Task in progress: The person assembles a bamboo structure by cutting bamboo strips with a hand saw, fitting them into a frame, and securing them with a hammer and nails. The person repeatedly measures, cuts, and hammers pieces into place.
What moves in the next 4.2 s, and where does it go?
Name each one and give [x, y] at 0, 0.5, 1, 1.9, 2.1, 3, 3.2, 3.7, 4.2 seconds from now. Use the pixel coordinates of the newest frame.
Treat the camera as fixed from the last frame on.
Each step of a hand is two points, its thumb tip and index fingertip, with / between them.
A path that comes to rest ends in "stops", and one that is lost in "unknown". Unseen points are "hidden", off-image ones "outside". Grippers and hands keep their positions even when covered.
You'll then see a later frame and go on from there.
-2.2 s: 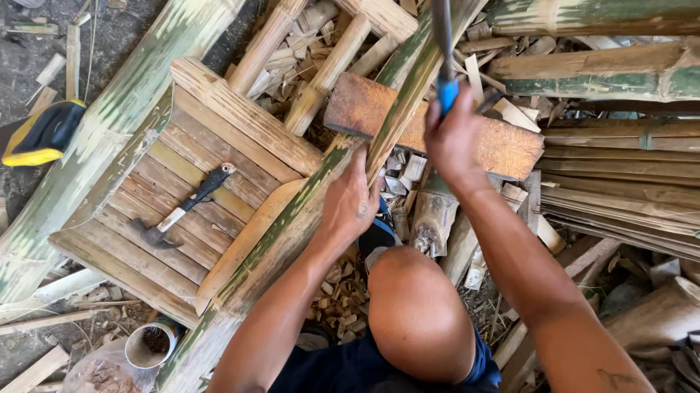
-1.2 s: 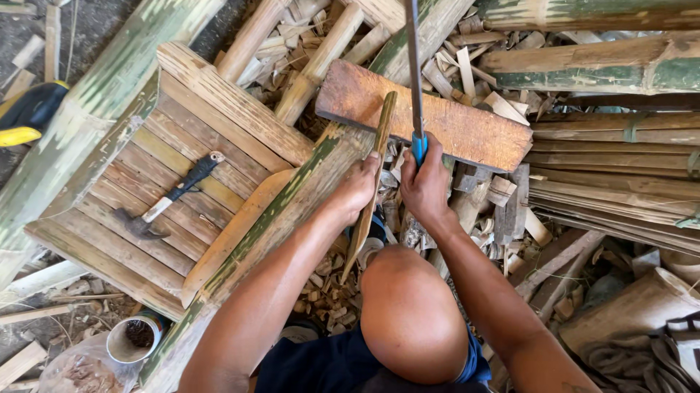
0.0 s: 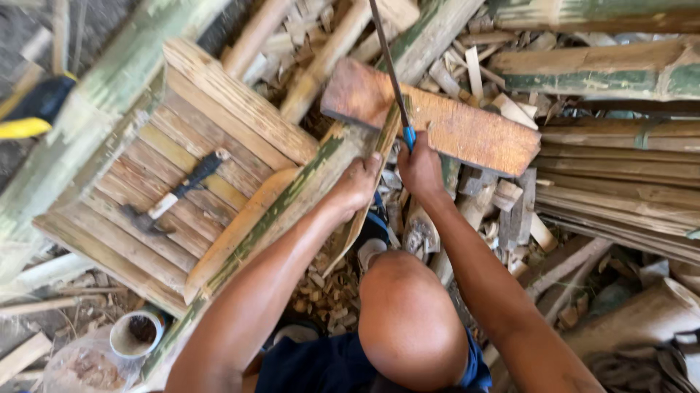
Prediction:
machete with blue handle: [392, 74] [386, 86] [412, 92] [425, 99] [428, 98] [432, 105] [426, 105] [399, 104] [381, 111]
green bamboo strip with tapered ends: [370, 188] [357, 197] [348, 201] [249, 132] [251, 133] [261, 133] [255, 138] [299, 159] [277, 148]
left hand: [373, 153]/[374, 176] [365, 164]/[355, 178] [366, 188]/[358, 183] [250, 165]/[275, 132] [253, 165]/[280, 136] [253, 152]/[278, 134] [245, 155]/[270, 130] [334, 161]/[336, 124] [305, 140]/[327, 126]
right hand: [400, 139]/[412, 134] [396, 147]/[410, 144] [406, 165]/[418, 159] [417, 176]/[427, 174] [419, 180]/[430, 176] [417, 181]/[433, 168] [418, 185]/[433, 166] [408, 165]/[414, 166] [403, 159]/[412, 162]

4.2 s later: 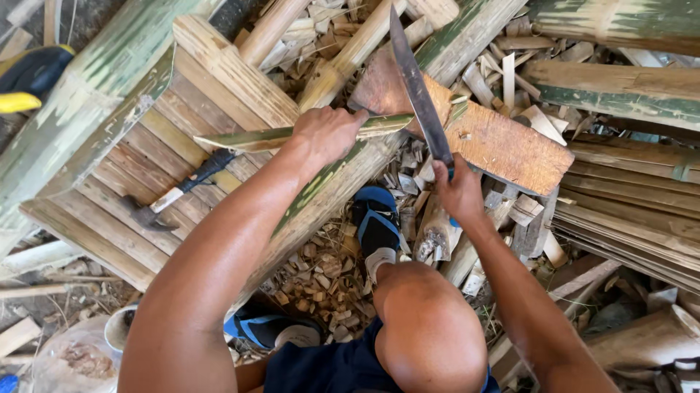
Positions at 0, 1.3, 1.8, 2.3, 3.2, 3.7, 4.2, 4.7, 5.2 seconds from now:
machete with blue handle: [422, 107] [495, 107] [525, 83] stops
green bamboo strip with tapered ends: [306, 134] [283, 105] [282, 108] [282, 108] [282, 108] [303, 57] [300, 69] [304, 76] [298, 70]
claw hammer: [177, 192] [177, 192] [177, 192] [177, 192] [211, 148] outside outside outside [244, 15]
left hand: [336, 130]/[361, 115] [312, 158]/[333, 132] [152, 270]/[154, 264] [131, 312]/[132, 307] [89, 223]/[89, 214] [282, 19]/[277, 17] [274, 38]/[264, 33] [275, 34]/[268, 34] [276, 37]/[263, 31]
right hand: [436, 160]/[443, 163] [467, 193]/[493, 166] [302, 167]/[288, 151] [146, 321]/[149, 308] [234, 145]/[225, 130] outside outside [320, 5]/outside [299, 31]/[251, 18]

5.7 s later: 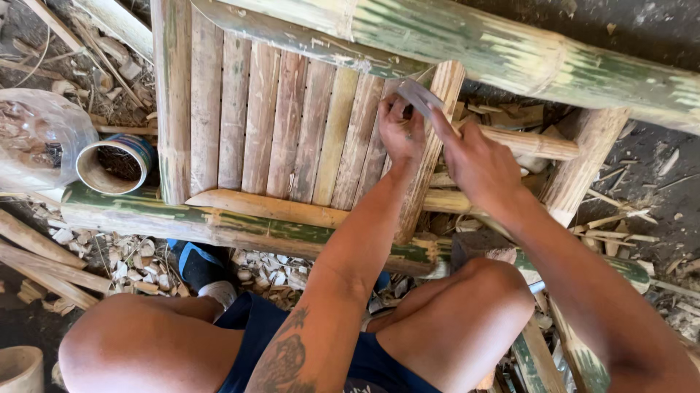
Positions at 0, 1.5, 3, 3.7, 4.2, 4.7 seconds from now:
green bamboo strip with tapered ends: [405, 147] [411, 132] stops
claw hammer: [440, 122] [477, 119] [241, 243] [278, 237] [409, 250] [447, 257]
left hand: [420, 110]/[415, 100] [403, 216]/[393, 160] [45, 182]/[49, 178] [90, 144]/[76, 132] [379, 186]/[383, 180] [408, 188]/[409, 177]
right hand: [454, 151]/[431, 104] [473, 130]/[468, 92] [237, 245]/[246, 244] [274, 239]/[279, 229] [406, 264]/[418, 235] [441, 269]/[458, 243]

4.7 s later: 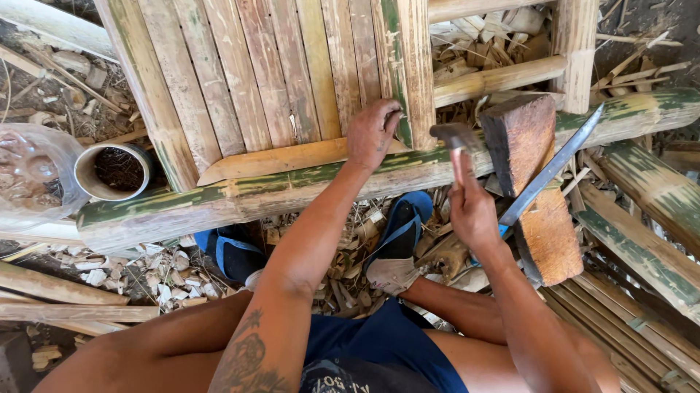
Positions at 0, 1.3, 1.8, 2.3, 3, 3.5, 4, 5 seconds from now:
claw hammer: [459, 169] [428, 143] [426, 143] [445, 154] [455, 173] [452, 149] [442, 132] [289, 169]
left hand: [400, 116]/[398, 104] [402, 134]/[397, 89] [403, 138]/[394, 74] [404, 138]/[393, 73] [383, 124]/[395, 72] [374, 124]/[395, 72] [370, 124]/[391, 71] [62, 175]/[70, 169]
right hand: [458, 185]/[466, 153] [434, 164]/[425, 127] [434, 165]/[426, 129] [438, 166]/[437, 136] [440, 164]/[437, 150] [441, 155]/[444, 144] [434, 149]/[438, 141] [293, 169]/[300, 168]

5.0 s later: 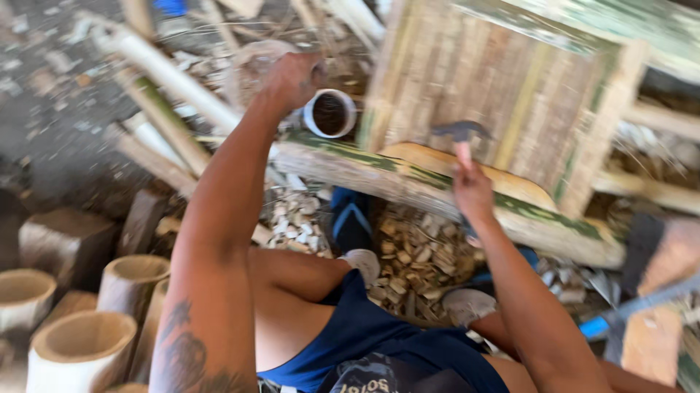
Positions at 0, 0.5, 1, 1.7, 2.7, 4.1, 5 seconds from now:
claw hammer: [465, 162] [470, 166] [470, 137] stops
long tan bamboo slat: [159, 167] [159, 167] [199, 193] [200, 154] [242, 152] [300, 123] [388, 88]
split bamboo piece with green patch: [166, 122] [166, 122] [166, 122] [166, 122] [173, 164] [171, 145] [171, 145]
left hand: [315, 73]/[319, 72] [267, 104]/[271, 109] [190, 205]/[167, 209] [162, 173]/[162, 169] [160, 196]/[131, 189] [207, 193]/[178, 190] [376, 83]/[373, 73]
right hand: [456, 165]/[458, 168] [450, 172]/[468, 171] [293, 164]/[289, 152] [255, 200]/[257, 184] [283, 184]/[282, 180] [368, 149]/[361, 152] [434, 158]/[429, 158]

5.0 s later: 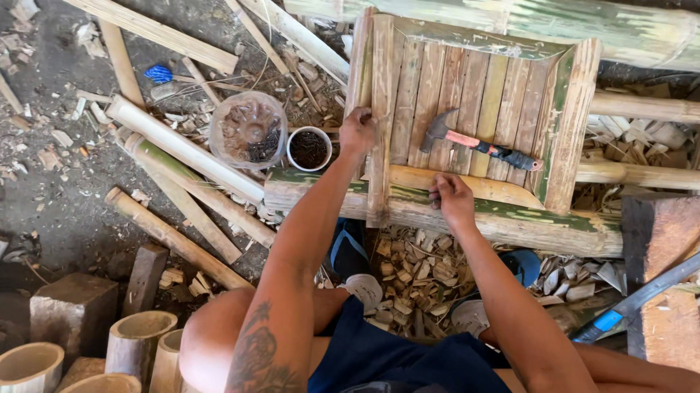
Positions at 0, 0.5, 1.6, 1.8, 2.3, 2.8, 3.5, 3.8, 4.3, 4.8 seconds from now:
machete with blue handle: [645, 295] [645, 295] outside outside outside outside outside outside outside [635, 181]
long tan bamboo slat: [381, 120] [430, 122] [510, 243] [508, 243] [495, 236] [494, 221] [494, 219] [511, 202] [519, 184] [514, 114]
left hand: [373, 119]/[369, 111] [434, 109]/[424, 97] [606, 213]/[584, 223] [601, 213]/[584, 223] [602, 217]/[576, 204] [589, 217]/[569, 208] [583, 218]/[569, 201] [578, 212]/[572, 195] [573, 198]/[565, 188] [566, 172]/[574, 153]
right hand: [438, 179]/[433, 179] [545, 142]/[548, 136] [610, 217]/[625, 220] [617, 232]/[632, 232] [617, 239]/[620, 240] [625, 253]/[633, 254] [608, 226]/[615, 231] [620, 238]/[628, 239] [603, 234]/[609, 241] [555, 246]/[550, 251]

